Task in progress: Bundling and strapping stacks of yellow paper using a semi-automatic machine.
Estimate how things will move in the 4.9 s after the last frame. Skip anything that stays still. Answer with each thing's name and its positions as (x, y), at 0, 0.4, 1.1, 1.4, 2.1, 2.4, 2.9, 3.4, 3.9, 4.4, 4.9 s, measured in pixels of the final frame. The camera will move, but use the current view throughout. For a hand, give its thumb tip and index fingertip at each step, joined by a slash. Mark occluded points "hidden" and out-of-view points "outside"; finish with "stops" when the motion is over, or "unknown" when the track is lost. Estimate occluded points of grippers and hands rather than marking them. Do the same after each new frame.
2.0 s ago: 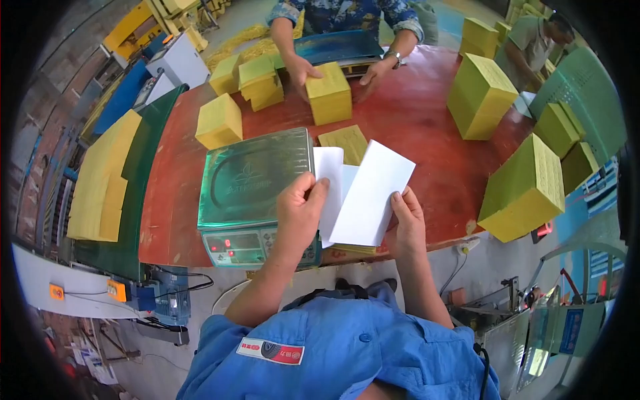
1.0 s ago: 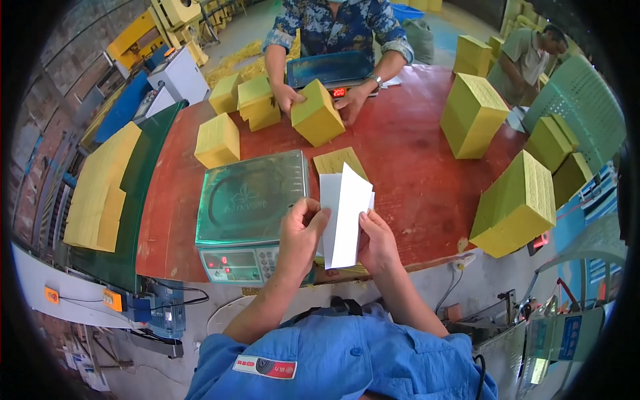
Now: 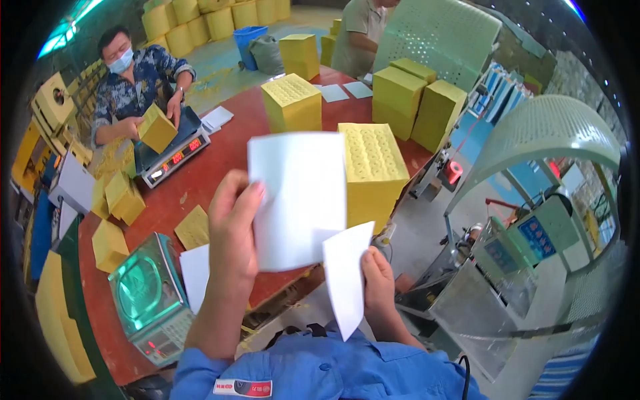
stack of yellow paper: (372, 175) (372, 175) (372, 175) (362, 196) (358, 195) (336, 189) (318, 218) stops
white paper sheet: (298, 200) (358, 149) (376, 153) (366, 161) (361, 156) (296, 174) (259, 228) hidden hidden hidden hidden
white paper sheet: (346, 277) (413, 240) (422, 225) (408, 217) (381, 228) (376, 221) (365, 208) hidden hidden hidden hidden
left hand: (258, 185)/(256, 195) (337, 135)/(331, 136) (369, 136)/(362, 111) (377, 159)/(374, 134) (371, 161)/(363, 135) (315, 172)/(307, 150) (259, 227)/(258, 208) (261, 221)/(264, 208) (258, 222)/(268, 212) (253, 220)/(269, 211) (254, 218)/(274, 213)
right hand: (364, 254)/(355, 257) (426, 223)/(422, 228) (426, 218)/(420, 225) (409, 223)/(403, 225) (385, 226)/(378, 226) (389, 218)/(382, 216) (366, 214)/(360, 206) (367, 214)/(361, 207) (363, 207)/(359, 200) (367, 196)/(358, 196) (365, 193)/(355, 198)

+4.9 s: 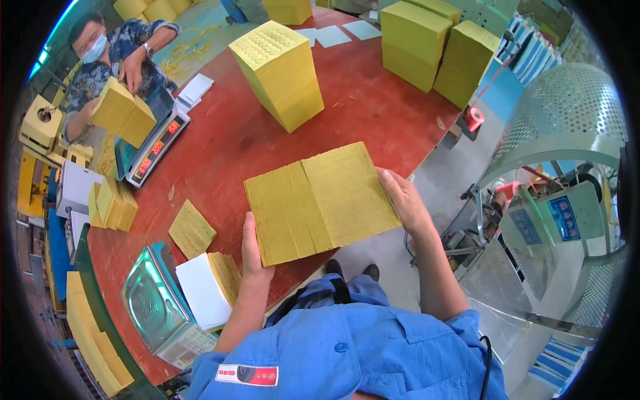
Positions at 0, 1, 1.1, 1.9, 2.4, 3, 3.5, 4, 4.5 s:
stack of yellow paper: (322, 203) (319, 227) (320, 230) (465, 344) (507, 326) (499, 318) (512, 309) (521, 311) (511, 303)
left hand: (248, 215)/(271, 203) (259, 238)/(282, 226) (260, 241)/(283, 229) (457, 317)/(460, 315) (502, 310)/(499, 304) (499, 308)/(490, 299) (489, 324)/(493, 312) (514, 319)/(513, 306) (512, 282)/(500, 285)
right hand: (383, 172)/(370, 174) (376, 209)/(364, 209) (377, 211)/(364, 212) (484, 369)/(481, 357) (521, 338)/(517, 329) (518, 326)/(510, 321) (530, 330)/(531, 318) (539, 322)/(536, 313) (530, 315)/(521, 312)

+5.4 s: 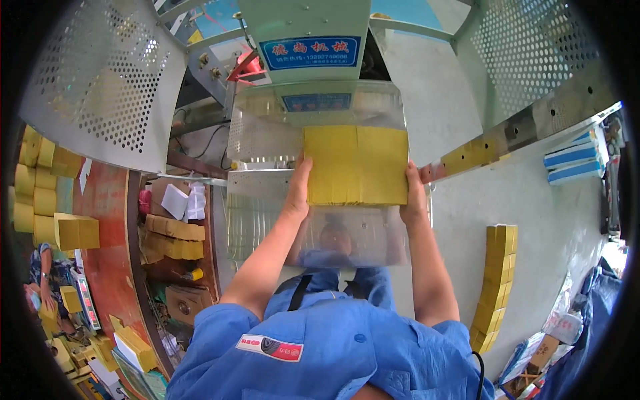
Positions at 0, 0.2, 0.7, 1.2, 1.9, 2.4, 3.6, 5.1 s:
stack of yellow paper: (356, 165) (354, 165) (354, 164) (354, 165) (358, 163) (360, 163) (345, 221) (374, 257)
left hand: (307, 161)/(315, 149) (306, 159)/(311, 145) (311, 163)/(313, 146) (310, 163)/(316, 153) (320, 159)/(324, 153) (318, 159)/(326, 151) (293, 222)/(292, 216) (343, 230)/(360, 229)
right hand: (409, 165)/(399, 155) (408, 164)/(404, 160) (405, 161)/(392, 158) (410, 162)/(396, 147) (405, 160)/(395, 155) (410, 160)/(402, 152) (396, 220)/(393, 211) (416, 270)/(410, 260)

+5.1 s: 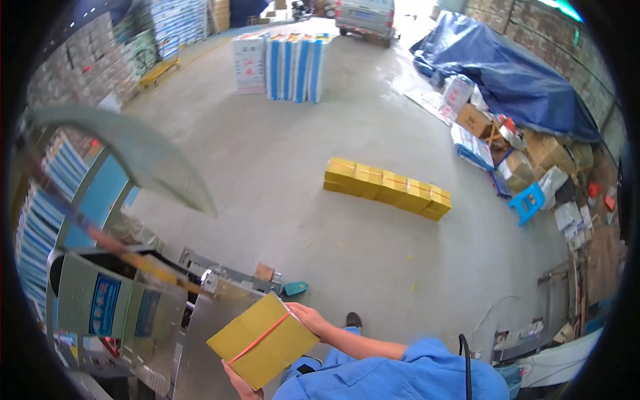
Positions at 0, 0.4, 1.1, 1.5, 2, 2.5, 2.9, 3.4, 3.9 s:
stack of yellow paper: (263, 340) (380, 270) (420, 200) (393, 161) (362, 153) (342, 166) (342, 170) (338, 159) (338, 159)
white paper sheet: hidden hidden hidden hidden (344, 145) (329, 155) (327, 161) (327, 140) hidden
white paper sheet: hidden (406, 260) hidden hidden hidden hidden hidden (355, 147) hidden
left hand: (225, 357)/(233, 343) (345, 260)/(358, 256) (398, 178)/(402, 186) (372, 144)/(374, 153) (351, 142)/(342, 148) (336, 154)/(329, 160) (334, 160)/(327, 166) (341, 146)/(339, 148) (382, 174)/(377, 174)
right hand: (289, 307)/(282, 307) (410, 260)/(402, 255) (440, 201)/(431, 200) (412, 164)/(405, 164) (380, 156)/(374, 159) (361, 172)/(356, 175) (359, 173)/(355, 176) (365, 141)/(361, 147) (366, 121)/(357, 128)

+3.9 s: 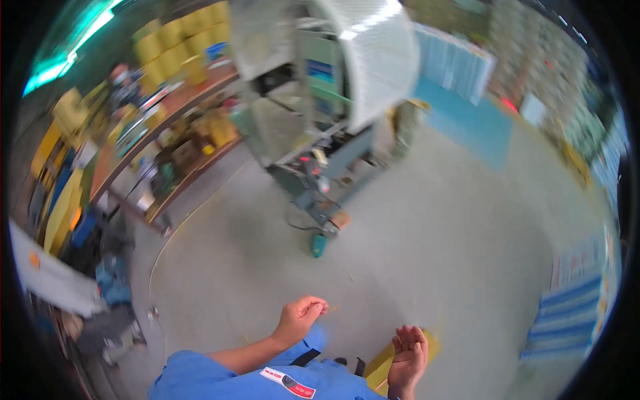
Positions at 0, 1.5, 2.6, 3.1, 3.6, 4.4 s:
left hand: (320, 305)/(327, 304) (162, 136)/(165, 136) (153, 119)/(153, 120) (151, 116)/(151, 117) (154, 108)/(155, 110) (148, 108)/(148, 105)
right hand: (419, 345)/(416, 329) (199, 114)/(195, 115) (161, 111)/(160, 111) (162, 105)/(161, 104) (157, 109)/(155, 109) (164, 108)/(162, 106)

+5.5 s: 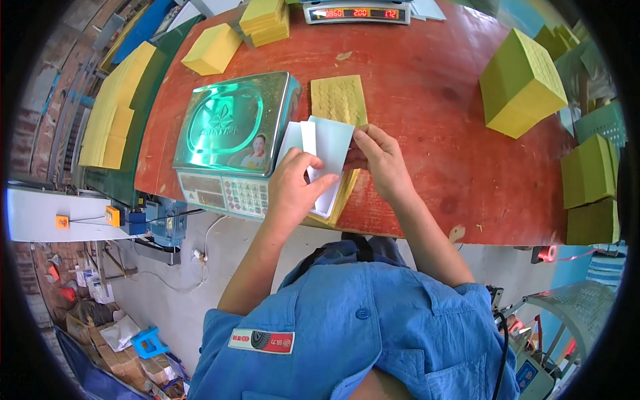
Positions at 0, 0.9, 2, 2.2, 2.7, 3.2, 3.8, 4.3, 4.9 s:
stack of yellow paper: (520, 83) (520, 83) (520, 83) (520, 83) (520, 83) (523, 98) (525, 193) (510, 238) (479, 191)
white paper sheet: (300, 145) (299, 143) (555, 71) (531, 57) (528, 63) (530, 69) (543, 178) (532, 228) (440, 206)
white paper sheet: (333, 150) (339, 147) (506, 194) (523, 178) (540, 168) (531, 91) (529, 192) (474, 261) (516, 232)
left hand: (332, 180)/(318, 169) (327, 175)/(316, 168) (534, 43)/(536, 48) (510, 32)/(511, 37) (510, 30)/(505, 17) (530, 67)/(523, 49) (538, 178)/(555, 159) (526, 228)/(550, 211) (458, 203)/(471, 166)
right hand: (359, 131)/(346, 139) (338, 162)/(344, 154) (503, 204)/(508, 196) (520, 187)/(522, 178) (539, 168)/(535, 164) (519, 88)/(510, 78) (520, 185)/(515, 172) (471, 264)/(467, 247) (513, 236)/(507, 220)

